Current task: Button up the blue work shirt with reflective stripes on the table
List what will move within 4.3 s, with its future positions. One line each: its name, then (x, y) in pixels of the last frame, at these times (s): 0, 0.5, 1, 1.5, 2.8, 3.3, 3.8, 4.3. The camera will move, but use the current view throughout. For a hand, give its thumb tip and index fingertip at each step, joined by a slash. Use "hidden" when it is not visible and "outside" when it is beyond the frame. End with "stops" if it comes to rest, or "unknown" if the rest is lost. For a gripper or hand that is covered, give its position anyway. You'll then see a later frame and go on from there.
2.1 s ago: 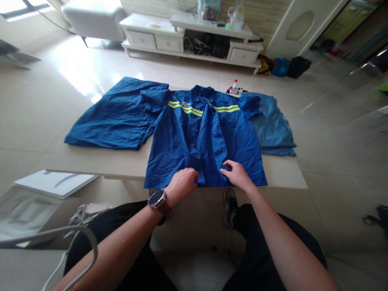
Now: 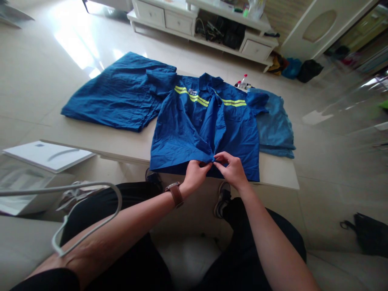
left hand: (213, 163)/(214, 165) (210, 163)/(213, 163) (213, 162)/(213, 161) (215, 159)/(215, 160) (198, 173)/(198, 178) (219, 200)/(210, 206) (204, 157)/(206, 155) (205, 154)/(208, 156)
right hand: (215, 162)/(213, 160) (216, 160)/(216, 156) (213, 165)/(213, 161) (219, 160)/(220, 163) (212, 159)/(212, 149) (206, 163)/(206, 156) (210, 160)/(211, 157) (218, 159)/(217, 154)

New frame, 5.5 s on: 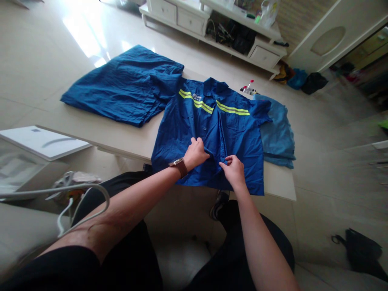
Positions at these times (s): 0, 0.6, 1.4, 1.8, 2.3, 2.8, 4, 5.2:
left hand: (205, 155)/(203, 147) (216, 157)/(211, 158) (214, 157)/(217, 157) (214, 157)/(218, 158) (224, 156)/(219, 156) (215, 159)/(219, 155) (218, 159)/(218, 157) (197, 159)/(198, 163)
right hand: (220, 162)/(224, 160) (220, 164)/(222, 163) (223, 159)/(220, 156) (221, 159)/(218, 157) (222, 158)/(218, 160) (220, 158)/(218, 158) (222, 154)/(222, 157) (209, 159)/(216, 166)

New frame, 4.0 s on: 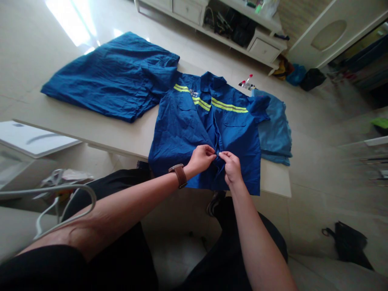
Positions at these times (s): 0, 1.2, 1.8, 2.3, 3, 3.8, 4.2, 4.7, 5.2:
left hand: (215, 157)/(215, 154) (193, 157)/(194, 161) (194, 156)/(194, 156) (203, 148)/(203, 150) (196, 155)/(197, 157) (207, 148)/(210, 148) (209, 147)/(213, 148) stops
right hand: (219, 151)/(219, 155) (205, 157)/(212, 163) (217, 164)/(214, 163) (224, 160)/(219, 159) (214, 153)/(213, 153) (215, 151)/(213, 149) (215, 151)/(213, 148) (216, 149)/(212, 148) (214, 150)/(211, 150)

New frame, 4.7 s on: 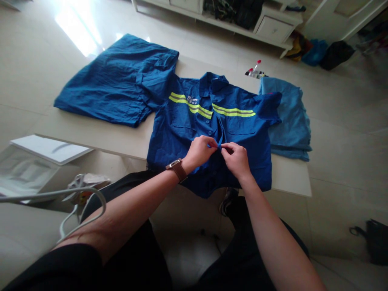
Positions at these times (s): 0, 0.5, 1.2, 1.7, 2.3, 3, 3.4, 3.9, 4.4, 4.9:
left hand: (215, 148)/(219, 149) (213, 149)/(219, 150) (215, 149)/(217, 148) (216, 152)/(216, 150) (214, 154)/(212, 156) (216, 152)/(215, 154) (217, 153)/(218, 151) (213, 149)/(217, 146) (214, 153)/(218, 150) (214, 149)/(221, 148)

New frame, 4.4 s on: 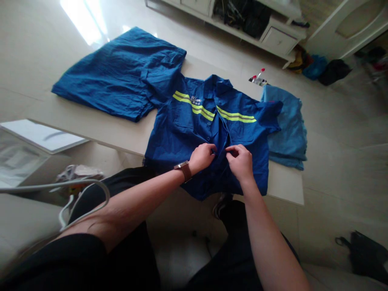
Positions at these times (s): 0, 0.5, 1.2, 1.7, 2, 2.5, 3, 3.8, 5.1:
left hand: (213, 155)/(217, 152) (214, 151)/(221, 150) (214, 151)/(220, 151) (221, 149)/(220, 150) (219, 148)/(219, 149) (220, 147)/(218, 148) (221, 148)/(219, 148) (219, 154)/(219, 147) (207, 154)/(208, 154)
right hand: (228, 152)/(224, 151) (222, 151)/(220, 151) (223, 151)/(221, 153) (222, 151)/(219, 151) (221, 150)/(219, 150) (222, 150)/(220, 151) (223, 149)/(221, 151) (225, 148)/(224, 151) (220, 158)/(218, 153)

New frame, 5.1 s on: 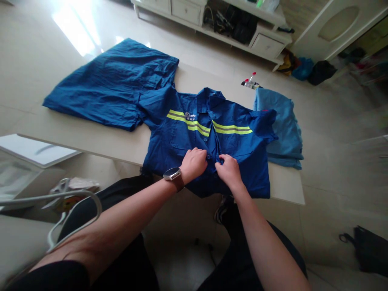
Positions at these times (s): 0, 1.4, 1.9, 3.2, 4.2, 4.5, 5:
blue work shirt with reflective stripes: (209, 144) (209, 143) (210, 144) (209, 145) (208, 151) stops
left hand: (205, 160)/(206, 159) (210, 156)/(216, 155) (219, 157)/(218, 156) (214, 163)/(215, 158) (206, 161)/(204, 164) (201, 160)/(202, 157) (209, 154)/(210, 155)
right hand: (219, 163)/(216, 157) (218, 157)/(213, 155) (219, 157)/(216, 157) (219, 155)/(219, 158) (218, 160)/(217, 156) stops

